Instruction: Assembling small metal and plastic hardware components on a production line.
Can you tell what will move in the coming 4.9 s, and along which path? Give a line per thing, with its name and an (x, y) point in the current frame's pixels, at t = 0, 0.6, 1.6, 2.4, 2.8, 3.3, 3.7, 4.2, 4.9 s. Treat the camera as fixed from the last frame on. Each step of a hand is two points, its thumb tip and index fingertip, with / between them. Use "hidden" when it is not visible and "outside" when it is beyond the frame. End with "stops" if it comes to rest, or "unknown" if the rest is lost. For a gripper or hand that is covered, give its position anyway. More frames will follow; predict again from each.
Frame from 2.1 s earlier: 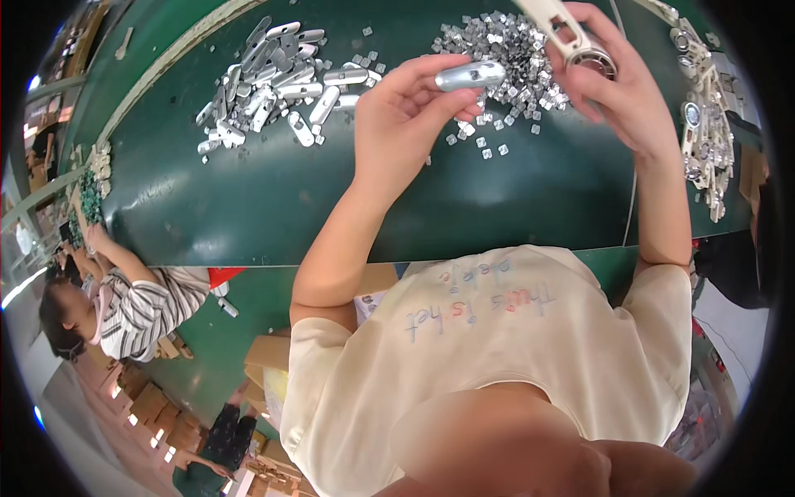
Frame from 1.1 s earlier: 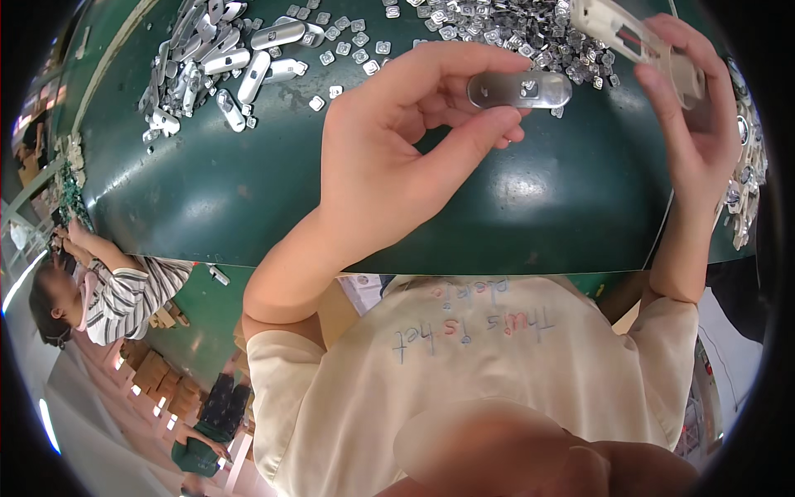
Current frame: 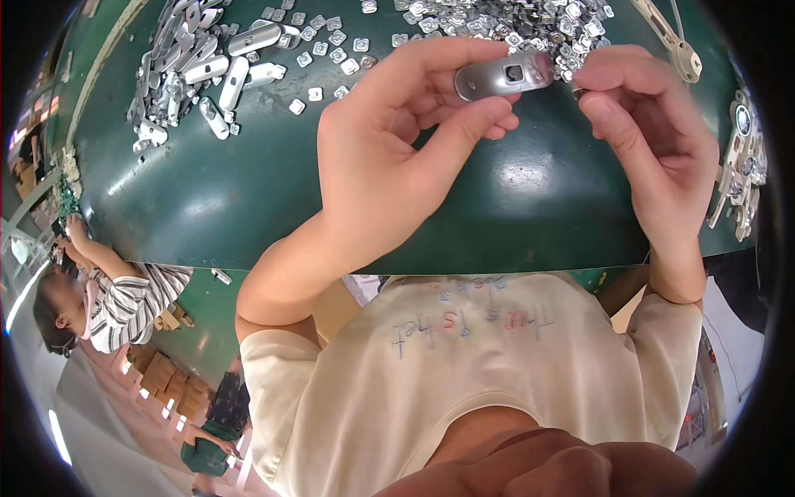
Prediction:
silver oblong cover plate: (504, 76) (526, 96) (544, 110) (530, 110) hidden hidden hidden hidden hidden
cream plastic housing with wires: (670, 40) (670, 40) (565, 113) (553, 114) (552, 144) hidden hidden hidden hidden
small square silver button: (579, 93) (534, 94) (560, 108) hidden hidden hidden hidden hidden hidden
silver oblong cover plate: hidden hidden hidden hidden hidden hidden (335, 29) outside (478, 21)
left hand: (492, 106)/(489, 47) (514, 133)/(523, 71) (504, 141)/(519, 78) (493, 112)/(483, 53) (479, 117)/(477, 97) (245, 30)/(234, 14) (298, 41)/(308, 30) outside (466, 48)/outside
right hand: (594, 111)/(593, 77) (603, 83)/(545, 23) (584, 146)/(584, 82) (566, 140)/(569, 65) (550, 147)/(567, 123) unknown

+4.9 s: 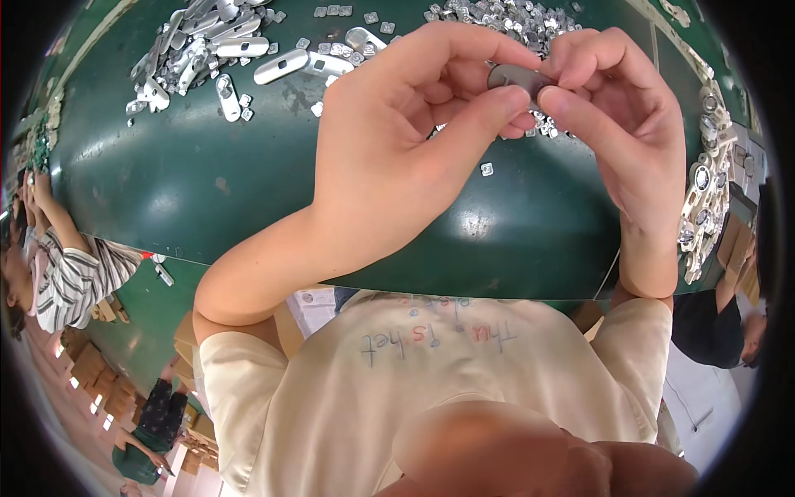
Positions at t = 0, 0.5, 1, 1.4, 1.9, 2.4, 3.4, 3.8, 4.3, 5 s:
silver oblong cover plate: (520, 82) (508, 83) (501, 82) (512, 73) (548, 111) hidden hidden hidden hidden hidden
small square silver button: hidden hidden (514, 84) (522, 75) (557, 113) hidden hidden hidden hidden hidden
cream plastic housing with wires: hidden hidden outside outside (564, 117) (546, 119) hidden hidden hidden hidden
silver oblong cover plate: (281, 66) (281, 66) (281, 66) (281, 66) (281, 66) (281, 66) (292, 41) (295, 34) (463, 32) (486, 79)
small square silver button: hidden hidden hidden hidden hidden hidden hidden hidden (531, 32) (512, 71)
left hand: (511, 100)/(522, 56) (493, 98)/(502, 49) (487, 107)/(491, 58) (489, 97)/(494, 53) (513, 133)/(521, 85) (498, 107)/(491, 64) (284, 63)/(282, 49) (284, 36)/(283, 26) (450, 46)/(453, 19) (484, 101)/(483, 60)
right hand: (560, 105)/(571, 80) (556, 96)/(540, 70) unknown

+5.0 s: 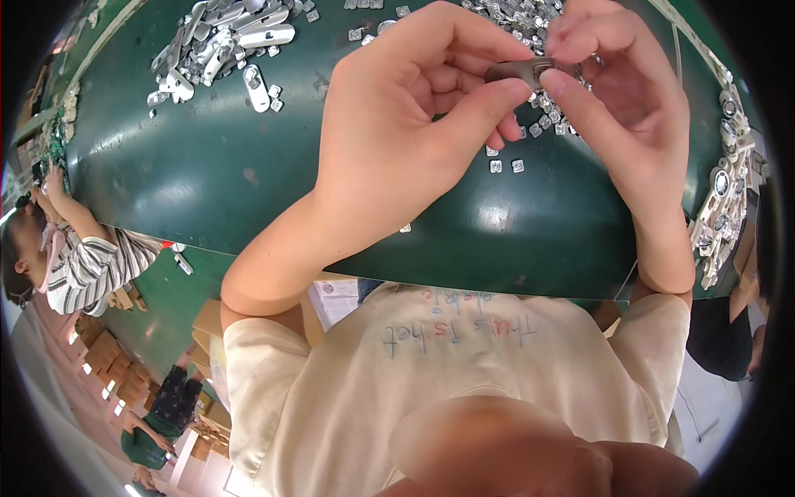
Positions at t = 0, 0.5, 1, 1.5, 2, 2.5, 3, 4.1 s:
silver oblong cover plate: (522, 73) (447, 2) outside outside outside (450, 8) (476, 19) (545, 80)
small square silver button: (542, 67) outside outside outside (434, 11) (459, 20) (489, 26) (563, 84)
left hand: (515, 96)/(514, 55) outside outside (428, 11)/outside (417, 27)/outside (439, 35)/(434, 3) (461, 45)/(461, 11) (521, 111)/(523, 52)
right hand: (549, 86)/(559, 63) (444, 263)/(381, 236) (488, 139)/(456, 92) unknown

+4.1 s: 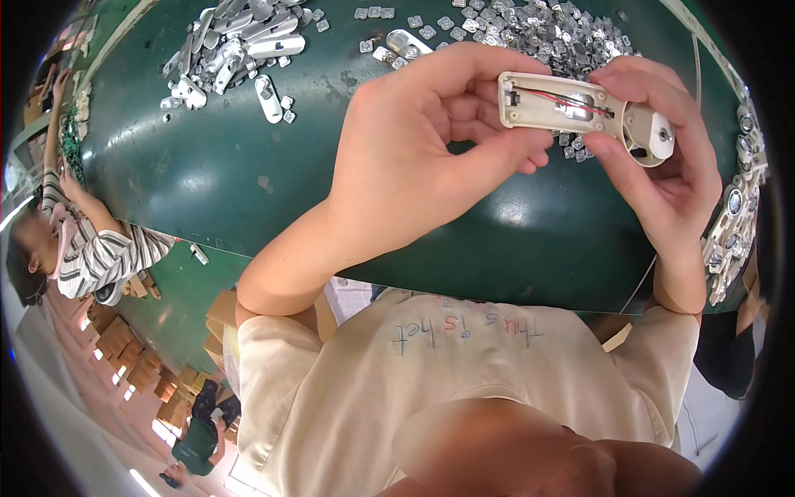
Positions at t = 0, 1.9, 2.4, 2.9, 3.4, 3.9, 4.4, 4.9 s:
silver oblong cover plate: hidden (374, 19) (473, 17) (494, 60) (482, 63) (478, 41) (450, 41) (456, 50)
small square silver button: hidden hidden (554, 25) (549, 37) (508, 61) (483, 49) (460, 40) (468, 49)
left hand: (528, 136)/(533, 71) (377, 22)/(376, 19) (449, 47)/(452, 6) (493, 84)/(493, 49) (498, 87)/(483, 22) (468, 69)/(453, 18) (449, 60)/(435, 21) (462, 76)/(446, 29)
right hand: (598, 143)/(611, 83) outside (575, 40)/outside (570, 50)/(544, 16) (550, 81)/(541, 52) (521, 71)/(495, 10) unknown

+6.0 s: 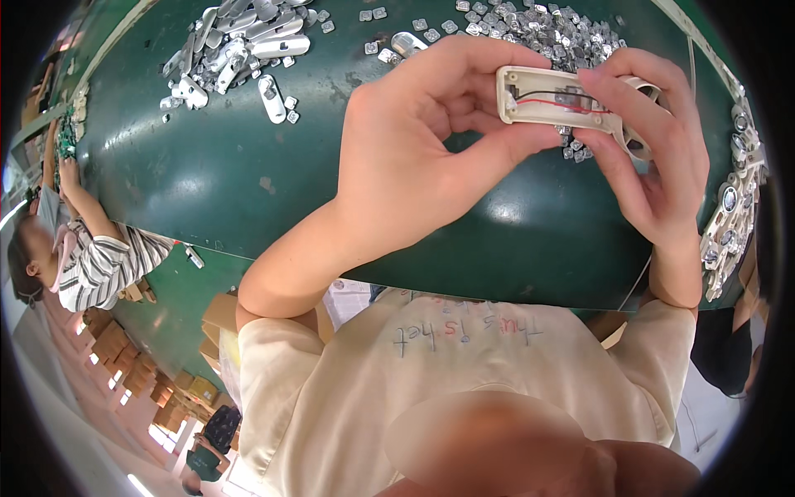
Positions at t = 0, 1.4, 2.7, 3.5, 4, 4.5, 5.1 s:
silver oblong cover plate: hidden hidden (409, 2) (520, 95) (500, 77) (485, 72) (513, 49)
small square silver button: hidden hidden (565, 87) (543, 96) (511, 78) (496, 73) (523, 49)
left hand: (535, 130)/(536, 71) (328, 44)/(328, 27) (394, 20)/(392, 2) (522, 115)/(520, 60) (494, 100)/(493, 54) (484, 87)/(487, 49) (507, 72)/(499, 22)
right hand: (588, 131)/(591, 73) outside (582, 99)/(554, 58) (565, 92)/(566, 68) (594, 18)/outside unknown

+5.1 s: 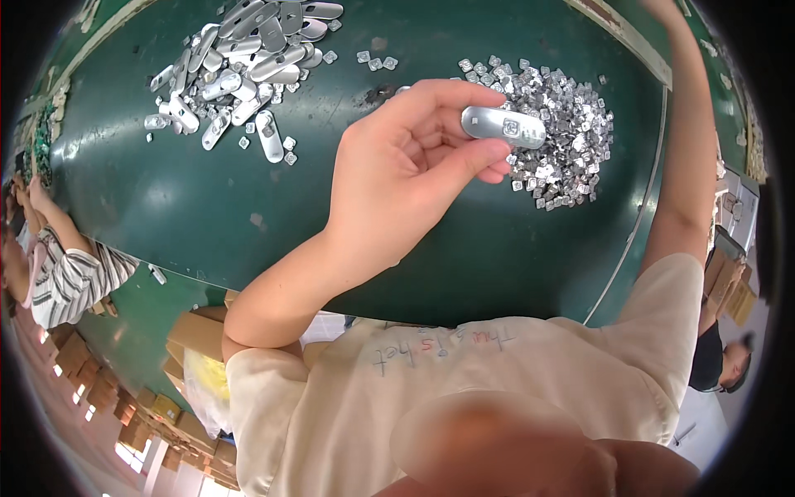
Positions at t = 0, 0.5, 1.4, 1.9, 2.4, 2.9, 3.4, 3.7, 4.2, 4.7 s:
silver oblong cover plate: (503, 127) (512, 140) (540, 178) (528, 180) hidden hidden hidden hidden hidden hidden
small square silver button: (512, 128) (520, 141) (552, 179) hidden hidden hidden hidden hidden hidden hidden
cream plastic housing with wires: outside (636, 68) (558, 182) (544, 187) hidden hidden hidden hidden hidden hidden
silver oblong cover plate: (382, 243) (382, 243) (382, 243) (382, 243) (382, 243) (395, 252) (389, 168) (550, 143) (543, 164) (502, 139)
small square silver button: hidden hidden hidden hidden hidden hidden hidden (592, 157) (550, 164) (504, 140)
left hand: (495, 149)/(494, 99) (485, 164)/(486, 111) (514, 203)/(527, 149) (507, 180)/(503, 149) (491, 118)/(425, 24) (355, 254)/(383, 236) (387, 173)/(374, 109) (528, 143)/(522, 114) (527, 181)/(539, 144) (489, 151)/(488, 119)
right hand: outside (645, 85)/(602, 32) (555, 202)/(573, 163) (545, 211)/(556, 165) (560, 59)/(567, 43) (476, 63)/(477, 48) (449, 184)/(442, 172) (601, 171)/(604, 146) (561, 176)/(562, 152) outside

